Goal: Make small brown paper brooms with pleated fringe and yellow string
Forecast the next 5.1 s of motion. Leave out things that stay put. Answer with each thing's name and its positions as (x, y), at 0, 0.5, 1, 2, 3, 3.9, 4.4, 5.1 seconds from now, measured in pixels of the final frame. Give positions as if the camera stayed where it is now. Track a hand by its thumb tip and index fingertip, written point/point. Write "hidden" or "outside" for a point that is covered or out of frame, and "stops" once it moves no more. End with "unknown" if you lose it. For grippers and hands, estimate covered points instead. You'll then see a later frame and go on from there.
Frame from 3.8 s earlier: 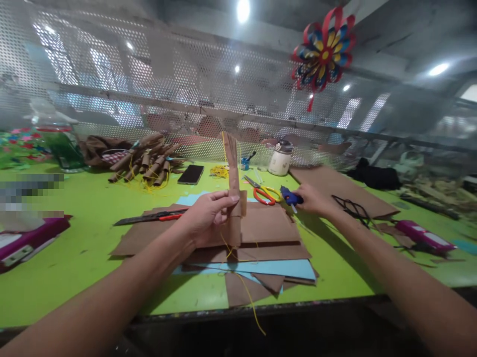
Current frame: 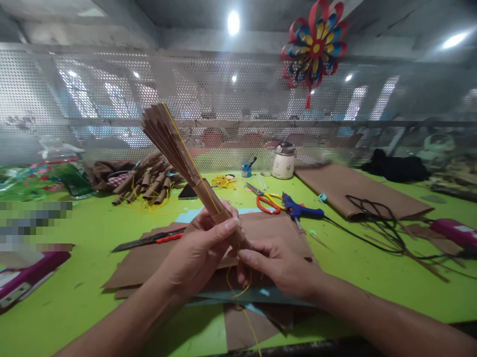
brown paper broom with yellow string: (205, 190) (205, 191) (210, 191) (214, 193) (199, 195) (209, 201) (210, 202) (237, 204)
left hand: (238, 222)/(233, 216) (237, 223)/(235, 218) (237, 223)/(234, 217) (230, 215)/(234, 210) (212, 200)/(215, 202) (215, 202)/(220, 207) (214, 203)/(219, 205) (236, 215)/(236, 222)
right hand: (238, 253)/(240, 279) (239, 255)/(240, 279) (239, 254)/(241, 280) (240, 244)/(240, 271) (257, 217)/(255, 217) (231, 239)/(233, 257) (238, 261)/(252, 280) (262, 189)/(259, 190)

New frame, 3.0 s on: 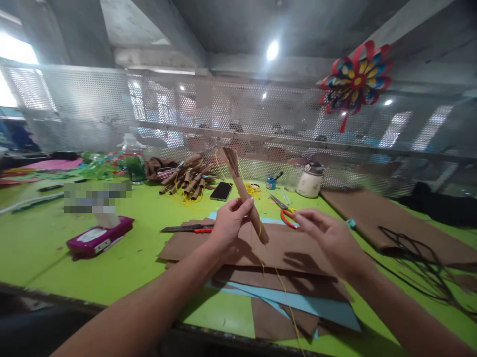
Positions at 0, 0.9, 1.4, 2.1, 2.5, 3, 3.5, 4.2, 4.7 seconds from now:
brown paper broom with yellow string: (244, 194) (249, 201) (248, 203) (274, 208) (293, 222) (292, 227) (290, 228) (289, 235) (247, 199)
left hand: (255, 200)/(254, 203) (255, 203)/(256, 208) (251, 204)/(255, 206) (273, 217)/(270, 224) (287, 237)/(281, 248) (292, 243)/(285, 251) (289, 236)/(288, 252) (287, 235)/(294, 246) (247, 196)/(255, 198)
right hand: (293, 222)/(288, 222) (266, 237)/(265, 253) (267, 259)/(278, 280) (299, 198)/(292, 200) (309, 194)/(302, 200) (305, 197)/(301, 206) (307, 196)/(300, 203) (308, 195)/(296, 200) (272, 242)/(262, 218)

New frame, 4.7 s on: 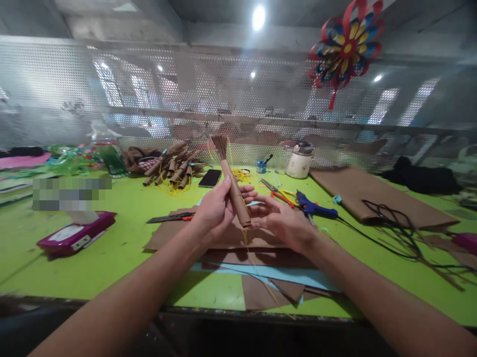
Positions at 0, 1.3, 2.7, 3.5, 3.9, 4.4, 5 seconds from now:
brown paper broom with yellow string: (232, 183) (233, 188) (237, 178) (239, 181) (237, 182) (224, 180) (248, 202)
left hand: (231, 180)/(239, 182) (235, 185)/(239, 188) (253, 189)/(252, 186) (250, 190)/(247, 184) (248, 188)/(244, 187) (237, 184)/(234, 183) (247, 176)/(248, 185)
right hand: (257, 224)/(247, 201) (234, 247)/(233, 256) (246, 221)/(246, 219) (255, 211)/(242, 225) (255, 210)/(249, 223) (257, 201)/(254, 212) (280, 203)/(281, 216)

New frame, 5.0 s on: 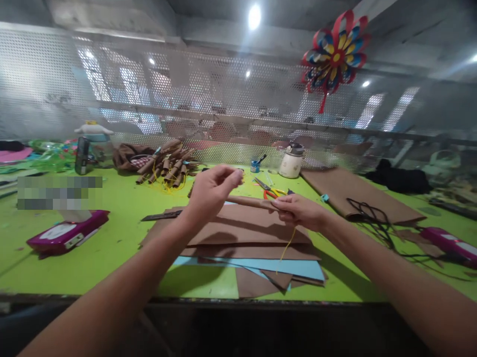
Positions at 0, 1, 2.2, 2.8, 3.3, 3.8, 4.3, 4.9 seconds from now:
brown paper broom with yellow string: (242, 200) (236, 181) (225, 165) (238, 176) (234, 173) (232, 172) (242, 179) (245, 185)
left hand: (243, 177)/(243, 185) (255, 194)/(259, 192) (228, 171)/(233, 176) (240, 182)/(244, 185) (235, 179)/(241, 183) (232, 177)/(240, 181) (240, 181)/(247, 188) (246, 189)/(252, 196)
right hand: (272, 202)/(273, 214) (274, 198)/(271, 210) (311, 242)/(298, 248) (313, 179)/(314, 180) (343, 170)/(344, 176) (357, 173)/(353, 174) (330, 173)/(334, 172) (313, 180)/(314, 188)

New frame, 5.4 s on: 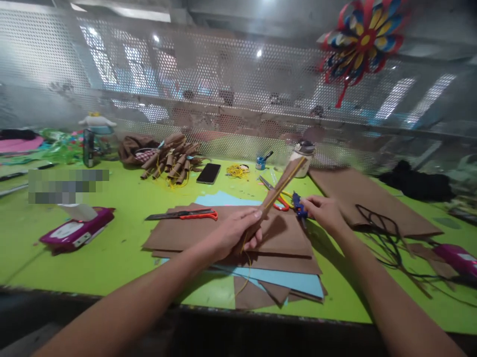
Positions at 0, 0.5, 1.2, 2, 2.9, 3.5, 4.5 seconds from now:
brown paper broom with yellow string: (268, 201) (261, 198) (247, 191) (251, 191) (250, 194) (249, 195) (251, 200)
left hand: (263, 213)/(267, 223) (257, 207)/(262, 217) (243, 199)/(248, 202) (245, 199)/(250, 204) (244, 200)/(252, 204) (249, 210)/(244, 207) (249, 211)/(247, 211)
right hand: (300, 200)/(302, 208) (296, 201)/(296, 209) (319, 188)/(317, 189) (278, 224)/(276, 224) (281, 220)/(279, 223) stops

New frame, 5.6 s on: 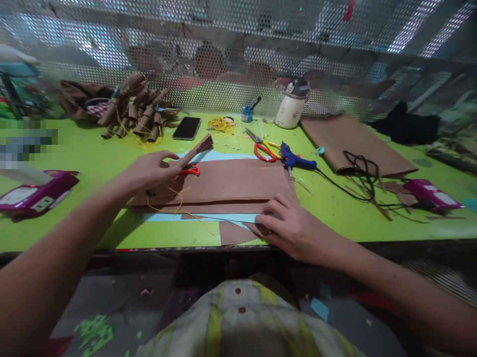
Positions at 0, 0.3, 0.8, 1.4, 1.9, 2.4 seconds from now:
brown paper broom with yellow string: (179, 165) (182, 167) (193, 177) stops
small brown paper pieces: (257, 229) (258, 224) (271, 213) (264, 210) (266, 207) (261, 200)
left hand: (187, 168)/(180, 160) (187, 166)/(170, 154) (246, 198)/(242, 197) (243, 190)/(252, 176) (243, 188)/(250, 179) (242, 186)/(247, 180)
right hand: (268, 233)/(260, 227) (276, 220)/(267, 222) (272, 185)/(266, 185) (288, 225)/(276, 212) (283, 225)/(274, 208) (273, 202)/(267, 190)

